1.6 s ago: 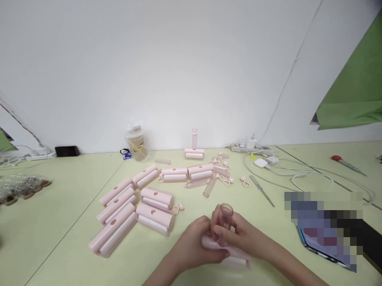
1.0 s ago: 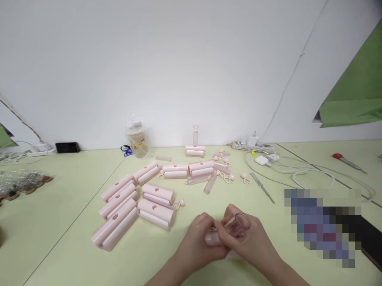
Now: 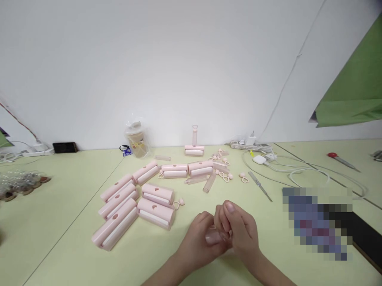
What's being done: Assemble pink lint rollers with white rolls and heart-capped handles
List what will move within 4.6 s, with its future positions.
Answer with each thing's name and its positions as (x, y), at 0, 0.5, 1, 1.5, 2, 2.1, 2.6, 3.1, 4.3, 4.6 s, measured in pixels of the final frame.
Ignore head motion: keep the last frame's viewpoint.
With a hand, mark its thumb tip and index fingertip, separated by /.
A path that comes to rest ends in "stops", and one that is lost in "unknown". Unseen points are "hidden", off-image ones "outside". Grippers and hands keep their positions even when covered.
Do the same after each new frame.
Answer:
pink lint roller body with white roll: (216, 237) (235, 251) (231, 245) (232, 238) (232, 239) (231, 238) (228, 236) (230, 239) (229, 241) (230, 245)
translucent pink handle tube: (226, 234) (233, 222) (224, 220) (228, 220) (228, 221) (227, 221) (228, 215) hidden hidden hidden
pink heart-loop cap: (178, 203) (178, 203) (200, 185) (234, 207) (232, 204) stops
left hand: (228, 244)/(220, 237) (255, 229)/(246, 225) (241, 221)/(230, 225) (234, 223)/(237, 225) (222, 201)/(235, 230) (225, 201)/(235, 226) (235, 205)/(227, 209) (231, 201)/(228, 218) (232, 209)/(230, 207) (234, 202)/(230, 212)
right hand: (225, 205)/(228, 234) (200, 184)/(196, 184) (198, 192)/(194, 185) (227, 208)/(220, 209) (225, 208)/(222, 218) (225, 209)/(221, 216) (228, 207)/(219, 210) (226, 207)/(220, 210) (221, 209)/(216, 214) (222, 207)/(209, 209)

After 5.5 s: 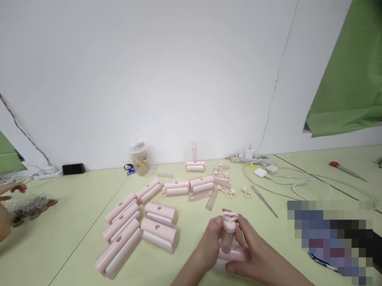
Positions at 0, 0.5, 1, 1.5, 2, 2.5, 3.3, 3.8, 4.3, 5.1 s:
pink lint roller body with white roll: (230, 257) (228, 221) (227, 229) (223, 172) (204, 164) (199, 165) stops
translucent pink handle tube: (227, 238) (220, 193) (226, 210) (225, 156) (200, 153) stops
pink heart-loop cap: (230, 218) (216, 173) (228, 194) (228, 144) (197, 146) stops
pink lint roller body with white roll: (202, 184) (202, 184) (202, 184) (202, 184) (202, 184) (202, 184) (215, 223) (220, 240) stops
translucent pink handle tube: (212, 199) (212, 199) (212, 199) (212, 199) (212, 199) (212, 199) (212, 199) (215, 207) (220, 217) (218, 221)
left hand: (219, 210)/(240, 236) (209, 209)/(205, 206) (218, 239)/(218, 222) (212, 219)/(206, 202) unknown
right hand: (231, 261)/(222, 214) (228, 217)/(222, 212) (232, 233)/(226, 223) (227, 177)/(225, 167) (207, 162)/(206, 159) (202, 167)/(201, 161) (219, 226)/(218, 216) (210, 207)/(206, 205) (224, 202)/(217, 195) (221, 220)/(214, 208)

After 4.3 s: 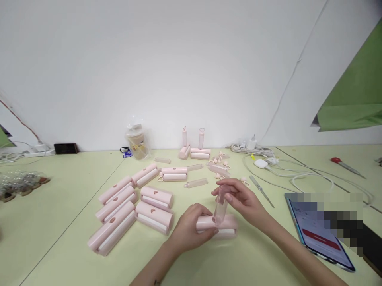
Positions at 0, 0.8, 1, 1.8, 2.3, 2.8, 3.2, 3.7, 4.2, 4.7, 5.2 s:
translucent pink handle tube: (220, 207) (218, 211) (214, 210) (222, 205) (219, 205) (217, 218) (218, 216) (220, 212) (218, 218) (218, 215) (217, 212)
left hand: (215, 230)/(212, 219) (214, 231)/(213, 218) (215, 230)/(213, 217) (216, 229)/(213, 219) (216, 229)/(212, 220) (216, 231)/(212, 220) (217, 230)/(212, 217) (215, 230)/(212, 218) (215, 231)/(212, 220) (217, 228)/(211, 221) (223, 234)/(214, 217)
right hand: (226, 191)/(219, 184) (221, 210)/(214, 197) (212, 218)/(212, 211) (213, 197)/(224, 204) (208, 196)/(216, 203) (214, 191)/(228, 209) (213, 214)/(225, 217) (217, 196)/(218, 199) (210, 188)/(224, 204) (208, 204)/(222, 217) (214, 192)/(210, 203)

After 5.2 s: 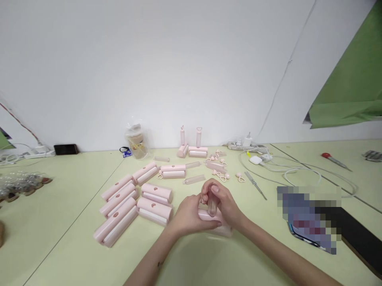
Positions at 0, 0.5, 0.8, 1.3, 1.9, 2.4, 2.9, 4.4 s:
pink lint roller body with white roll: (215, 222) (217, 223) (216, 224) (210, 226) (214, 232) (210, 219) (212, 222) (214, 222)
pink heart-loop cap: (240, 177) (240, 177) (240, 177) (240, 177) (240, 177) (239, 178) (236, 184) (217, 185)
left hand: (218, 224)/(210, 209) (220, 224)/(214, 214) (220, 223)/(216, 214) (215, 225)/(214, 223) (233, 258)/(202, 220) (203, 229)/(202, 204) (231, 195)/(225, 201) (223, 202)/(218, 201)
right hand: (209, 186)/(206, 196) (212, 193)/(218, 202) (199, 190)/(215, 207) (205, 188)/(219, 207) (203, 191)/(214, 208) (239, 179)/(233, 176) (240, 179)/(234, 181) (211, 191)/(213, 187)

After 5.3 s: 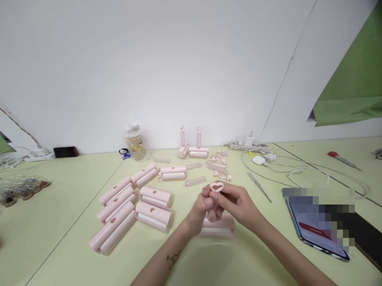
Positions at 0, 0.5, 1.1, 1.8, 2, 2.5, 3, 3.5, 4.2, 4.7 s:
pink lint roller body with white roll: (216, 227) (219, 227) (221, 233) (218, 233) (218, 234) (216, 189) (196, 155) stops
translucent pink handle tube: (213, 211) hidden hidden hidden hidden (220, 165) (198, 142) stops
pink heart-loop cap: (217, 188) (217, 191) (220, 195) (215, 191) (217, 191) (228, 146) (199, 133) stops
pink lint roller body with white roll: (173, 173) (173, 173) (173, 173) (173, 173) (173, 173) (173, 173) (173, 173) (173, 173) (212, 207) (218, 226)
left hand: (218, 198)/(225, 198) (221, 191)/(219, 198) (218, 189)/(220, 198) (219, 186)/(218, 200) (212, 187)/(219, 206) (205, 202)/(202, 185) (218, 212)/(224, 210) (217, 213)/(223, 211) (207, 200)/(210, 189) (220, 234)/(217, 219)
right hand: (211, 194)/(210, 204) (211, 195)/(207, 204) (213, 196)/(205, 201) (210, 192)/(201, 207) (214, 191)/(198, 189) (219, 148)/(215, 155) (193, 136)/(193, 132) (190, 145)/(189, 139) (219, 213)/(211, 198) (202, 184)/(197, 177)

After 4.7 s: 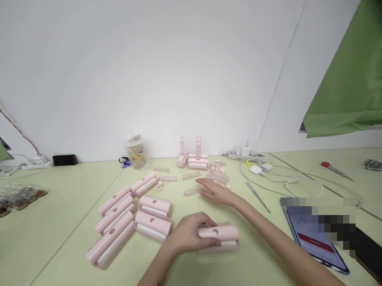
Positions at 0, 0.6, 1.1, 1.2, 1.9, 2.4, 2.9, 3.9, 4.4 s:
translucent pink handle tube: (194, 191) (224, 204) (220, 216) (219, 215) (216, 218) (217, 215) (218, 213) (219, 215) (220, 211)
pink heart-loop cap: hidden (222, 187) (222, 187) (222, 187) (222, 187) (229, 189) (222, 200) stops
left hand: (221, 246)/(217, 230) (218, 243)/(215, 228) (219, 242)/(216, 229) (219, 242)/(216, 229) (219, 241)/(216, 229) (237, 227)/(226, 199) (233, 217)/(222, 217) (220, 207)/(225, 212) (226, 204)/(224, 212)
right hand: (202, 194)/(196, 187) (231, 197)/(229, 198) (226, 217)/(224, 217) (225, 222)/(221, 220) (218, 229)/(206, 205) (230, 192)/(227, 189) (218, 201)/(213, 197) (216, 206)/(212, 207) (218, 207)/(212, 209)

